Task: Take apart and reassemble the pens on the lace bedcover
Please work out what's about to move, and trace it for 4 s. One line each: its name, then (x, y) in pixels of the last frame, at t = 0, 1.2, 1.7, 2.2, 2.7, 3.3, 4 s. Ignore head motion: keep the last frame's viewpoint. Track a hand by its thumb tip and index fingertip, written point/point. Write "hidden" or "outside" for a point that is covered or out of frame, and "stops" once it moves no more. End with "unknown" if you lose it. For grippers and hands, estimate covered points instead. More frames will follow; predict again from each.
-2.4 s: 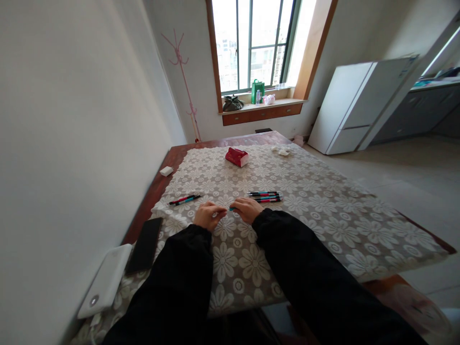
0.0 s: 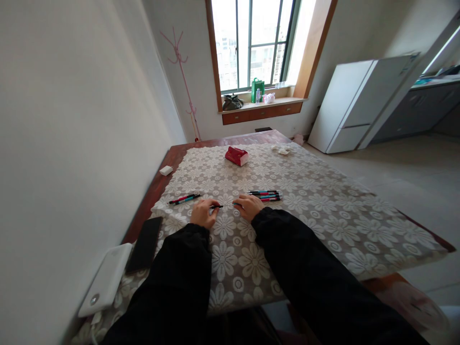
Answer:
teal and black pen: (236, 204) (237, 203) (237, 203) (236, 205) (233, 206) (228, 209) (229, 208)

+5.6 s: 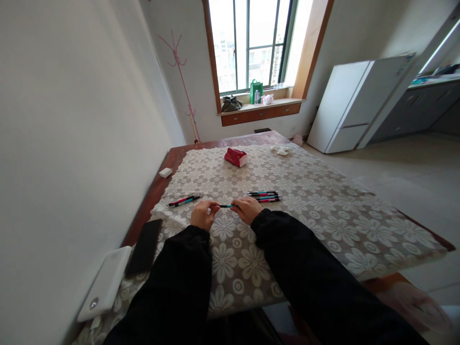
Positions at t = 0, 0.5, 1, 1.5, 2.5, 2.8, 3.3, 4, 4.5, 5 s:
teal and black pen: (227, 206) (224, 202) (221, 207) (220, 206) (221, 208) (221, 206) (218, 205) (228, 194) (242, 182) (266, 202)
left hand: (218, 206)/(218, 205) (207, 198)/(207, 212) (204, 200)/(201, 215) (202, 199)/(201, 215) (202, 199)/(200, 215) (202, 199)/(200, 215) (199, 198)/(198, 213) (197, 197)/(211, 199) (202, 196)/(212, 196) (202, 208)/(199, 200)
right hand: (231, 208)/(233, 207) (236, 201)/(236, 201) (233, 205)/(239, 213) (231, 208)/(232, 208) (231, 207)/(236, 213) (231, 207)/(232, 207) (236, 204)/(224, 204) (245, 189)/(239, 192) (254, 189)/(252, 185) (277, 201)/(274, 199)

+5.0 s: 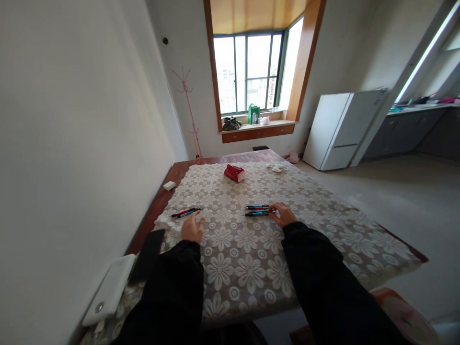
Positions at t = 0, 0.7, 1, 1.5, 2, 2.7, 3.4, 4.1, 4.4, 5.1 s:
teal and black pen: (188, 213) (188, 213) (195, 212) (205, 206) (219, 212) (224, 220) stops
left hand: (203, 219)/(200, 212) (188, 217)/(188, 210) (188, 216)/(188, 214) (202, 209)/(205, 204) (223, 216)/(220, 213) (221, 224)/(222, 222) (220, 220)/(219, 232) (218, 219)/(218, 224) (218, 218)/(218, 227) (219, 220)/(220, 228)
right hand: (271, 214)/(269, 212) (272, 213)/(271, 212) (274, 213)/(270, 212) (273, 212)/(271, 212) (240, 217)/(241, 216) (232, 221)/(234, 225) (231, 223)/(233, 224) (232, 221)/(233, 221) stops

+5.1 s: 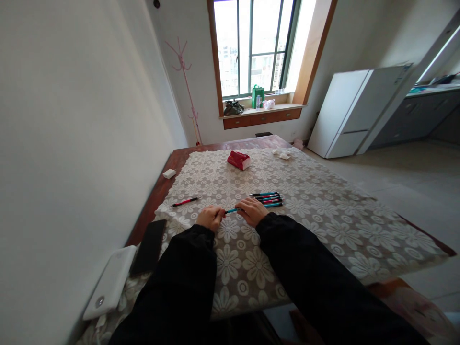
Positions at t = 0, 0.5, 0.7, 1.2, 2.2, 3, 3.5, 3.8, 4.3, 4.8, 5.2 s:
teal and black pen: (231, 210) (242, 200) (242, 201) (238, 212) (242, 224) stops
left hand: (223, 211)/(224, 219) (219, 211)/(221, 209) (218, 211)/(219, 208) (219, 211)/(220, 208) (224, 213)/(227, 210) (216, 212)/(218, 207) (223, 217)/(224, 216) (224, 218)/(225, 217) (219, 218)/(223, 213) (216, 214)/(221, 210) (220, 218)/(224, 212)
right hand: (237, 212)/(236, 209) (245, 202)/(242, 200) (245, 202)/(241, 201) (240, 210)/(236, 210) (238, 210)/(237, 210) (244, 207)/(242, 208) (244, 206)/(242, 207) (243, 207)/(242, 207) (241, 209)/(241, 210) (239, 210)/(238, 211) (238, 212)/(236, 212)

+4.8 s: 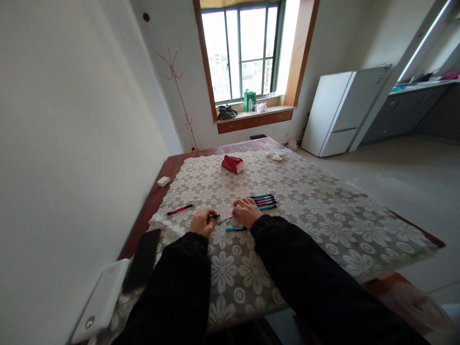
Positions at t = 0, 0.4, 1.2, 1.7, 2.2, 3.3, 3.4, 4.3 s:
teal and black pen: (235, 229) (235, 229) (235, 229) (235, 229) (235, 229) (227, 224) stops
left hand: (212, 220)/(216, 216) (216, 224)/(219, 218) (219, 223)/(220, 221) (221, 222)/(221, 221) (218, 224)/(222, 222) (212, 225)/(221, 218) stops
right hand: (234, 214)/(234, 216) (233, 216)/(231, 217) (231, 223)/(227, 223) (230, 225)/(226, 225) (229, 228)/(226, 226) (232, 224)/(231, 222) stops

